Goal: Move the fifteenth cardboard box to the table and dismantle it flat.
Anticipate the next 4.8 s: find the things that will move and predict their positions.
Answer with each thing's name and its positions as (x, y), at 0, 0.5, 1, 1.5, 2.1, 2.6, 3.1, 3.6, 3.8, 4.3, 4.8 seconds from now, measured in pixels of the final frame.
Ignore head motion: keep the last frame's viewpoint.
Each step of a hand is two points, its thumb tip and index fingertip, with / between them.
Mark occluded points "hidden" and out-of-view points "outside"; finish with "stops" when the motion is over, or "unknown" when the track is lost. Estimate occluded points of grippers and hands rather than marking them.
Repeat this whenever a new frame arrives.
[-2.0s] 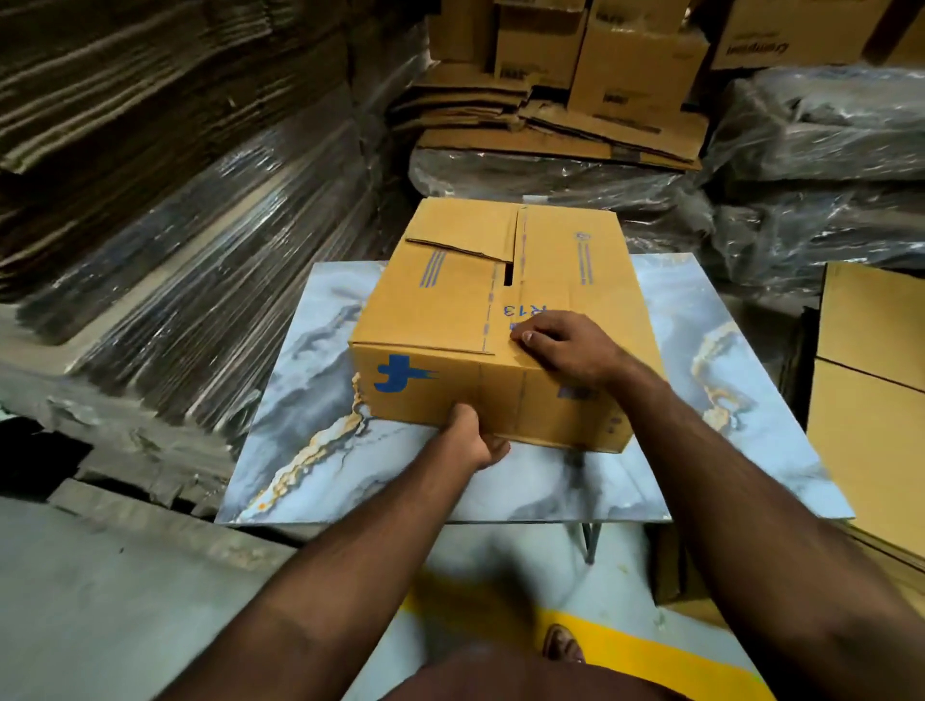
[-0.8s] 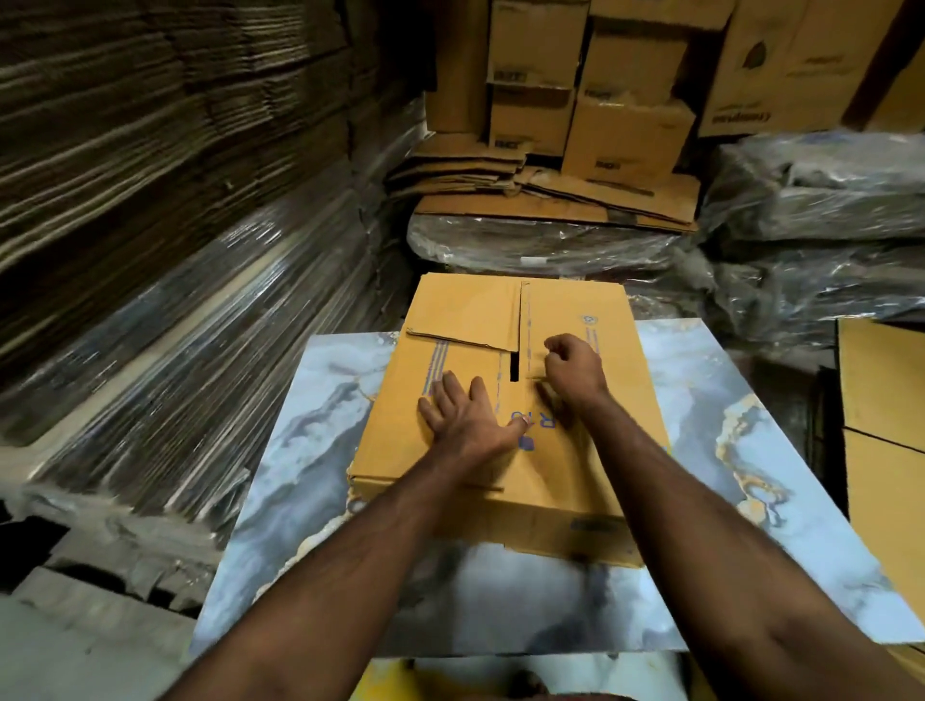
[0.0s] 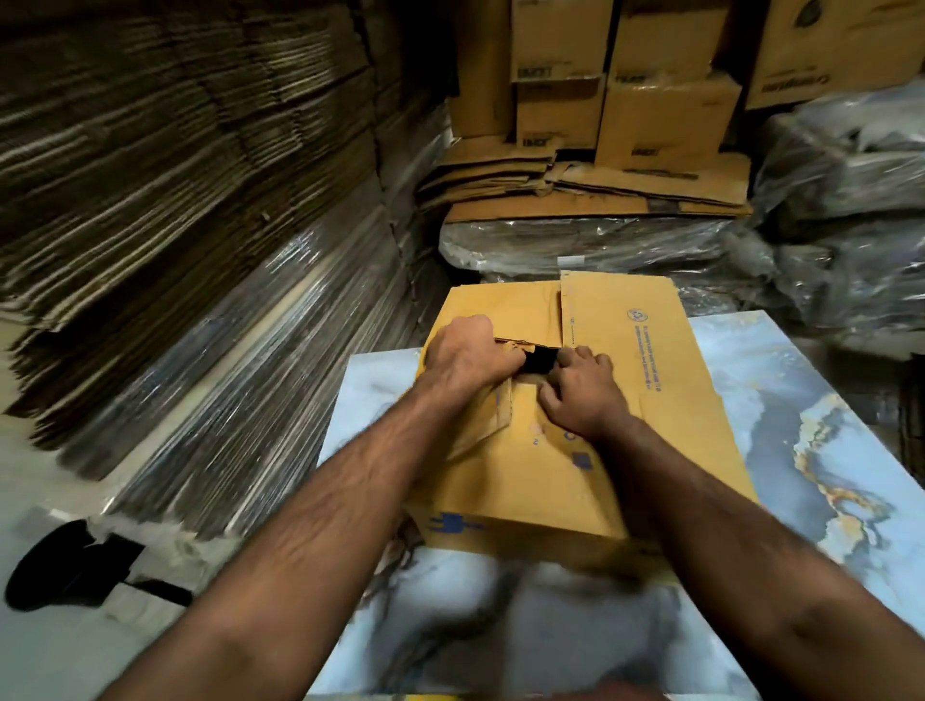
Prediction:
yellow-brown Flipkart cardboard box: (571, 419) (567, 436) (554, 457) (545, 473) (543, 455) (563, 466) (568, 454) (584, 450) (605, 438) (590, 412) (578, 381)
left hand: (515, 347)/(483, 349) (497, 327)/(470, 323) (511, 345)/(482, 353) (488, 421)/(481, 419) (475, 498)/(489, 446) (501, 474)/(490, 428) (505, 465)/(473, 388) (512, 431)/(467, 385) (498, 388)/(449, 366) (463, 365)/(420, 340) (461, 364)/(419, 342)
right hand: (542, 383)/(554, 390) (539, 368)/(557, 372) (510, 459)/(537, 466) (518, 552)/(536, 547) (515, 566)/(541, 559) (494, 372)/(495, 381) (494, 386)/(536, 348) (663, 407)/(689, 348) (636, 389)/(662, 337) (537, 395)/(543, 342) (523, 301)/(534, 260)

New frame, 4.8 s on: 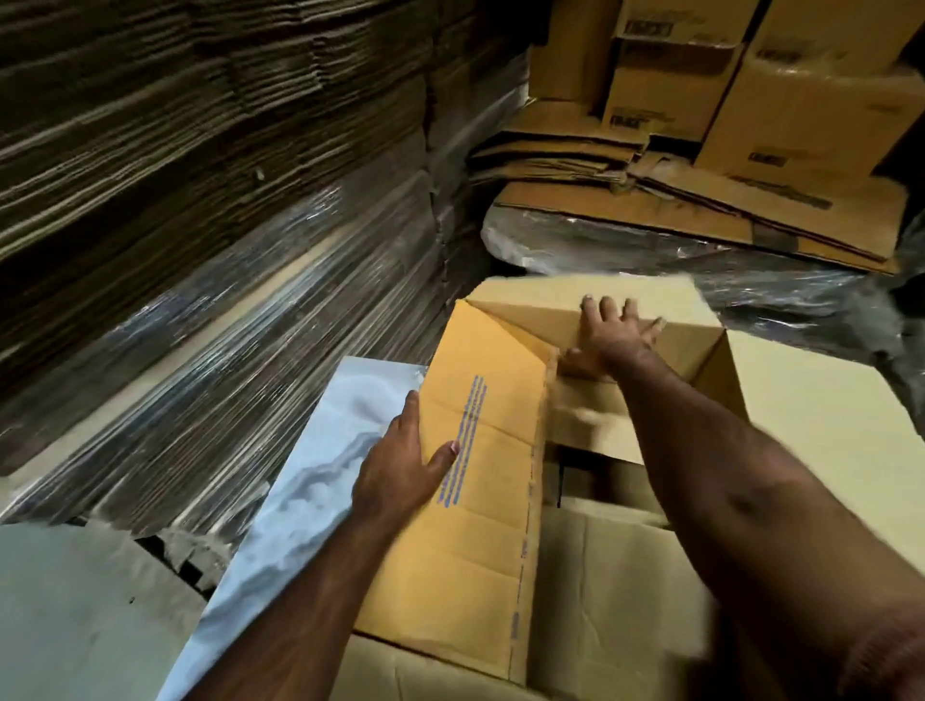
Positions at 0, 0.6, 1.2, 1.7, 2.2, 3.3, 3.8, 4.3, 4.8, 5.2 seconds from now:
yellow-brown Flipkart cardboard box: (607, 491) (623, 510) (591, 589) (545, 619) (559, 576) (633, 585) (736, 572) (794, 568) outside outside
left hand: (453, 438)/(408, 390) (449, 439)/(412, 398) (406, 469)/(405, 470) (340, 426)/(352, 396) (315, 466)/(235, 391) (424, 488)/(432, 505) (438, 465)/(458, 483) (429, 467)/(452, 478) (394, 370)/(416, 397) (417, 386)/(442, 427)
right hand: (560, 351)/(588, 297) (522, 440)/(553, 408) (570, 536)/(534, 557) (456, 509)/(380, 523) (451, 563)/(454, 607) (473, 631)/(548, 565) (563, 579)/(614, 510) (591, 566)/(637, 498) (602, 557)/(626, 539) (625, 444)/(675, 370)

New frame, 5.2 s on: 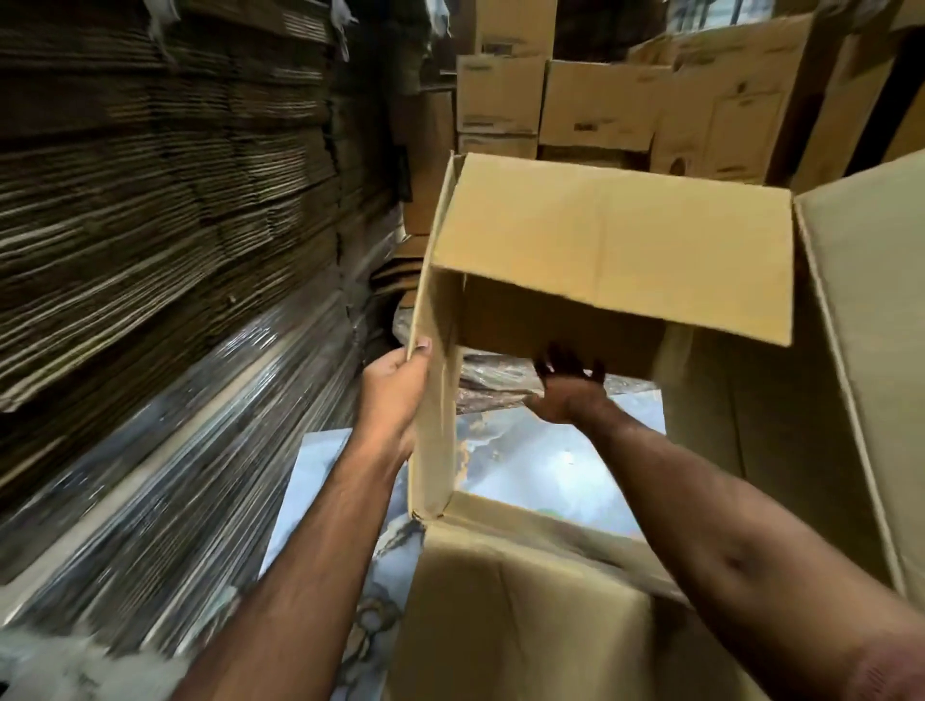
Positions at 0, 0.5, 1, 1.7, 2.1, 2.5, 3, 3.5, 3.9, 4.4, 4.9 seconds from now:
yellow-brown Flipkart cardboard box: (665, 376) (602, 378) (565, 402) (540, 403) (541, 459) (548, 490) (534, 498) (548, 515) (540, 519) (527, 509) (490, 501)
left hand: (427, 339)/(440, 355) (390, 369)/(397, 375) (401, 412)/(404, 410) (420, 430)/(429, 458) (364, 431)/(392, 438) (371, 469)/(370, 481) (372, 515)/(373, 517) (351, 605)/(349, 613) (328, 586)/(291, 575) (331, 598)/(312, 612) (380, 669)/(388, 691)
right hand: (525, 392)/(538, 351) (480, 356)/(482, 339) (482, 325)/(486, 331) (501, 325)/(500, 329) (504, 389)/(522, 406) (507, 452)/(532, 474) (514, 454)/(516, 451) (480, 594)/(475, 544) (461, 629)/(459, 568) (460, 617)/(474, 573) (450, 623)/(475, 565)

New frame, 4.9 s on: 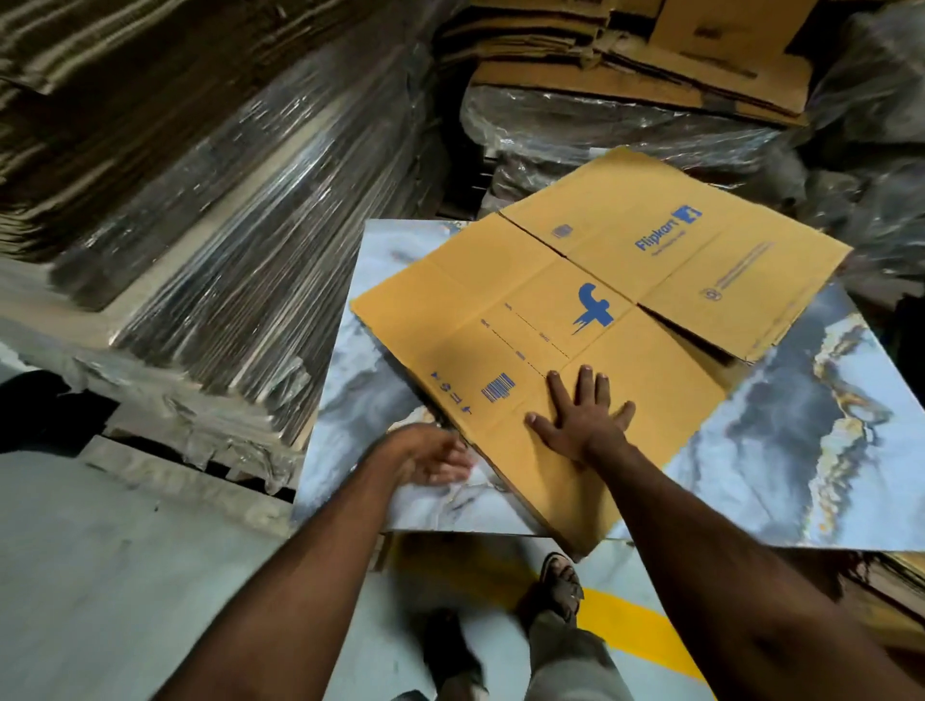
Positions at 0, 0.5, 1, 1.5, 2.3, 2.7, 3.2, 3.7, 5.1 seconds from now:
yellow-brown Flipkart cardboard box: (585, 311) (591, 314) (626, 283) (643, 225) (798, 178) (910, 208) (852, 288) outside outside
left hand: (459, 439)/(467, 456) (460, 360)/(454, 376) (507, 301)/(507, 307) (560, 249)/(566, 251) (702, 70)/(683, 183) (754, 158)/(744, 175) (719, 298)/(728, 292) (797, 192)/(816, 167) outside
right hand: (526, 415)/(554, 370) (539, 422)/(560, 375) (619, 327)/(610, 325) (670, 300)/(659, 264) outside/(919, 117) outside outside/(916, 297) outside outside

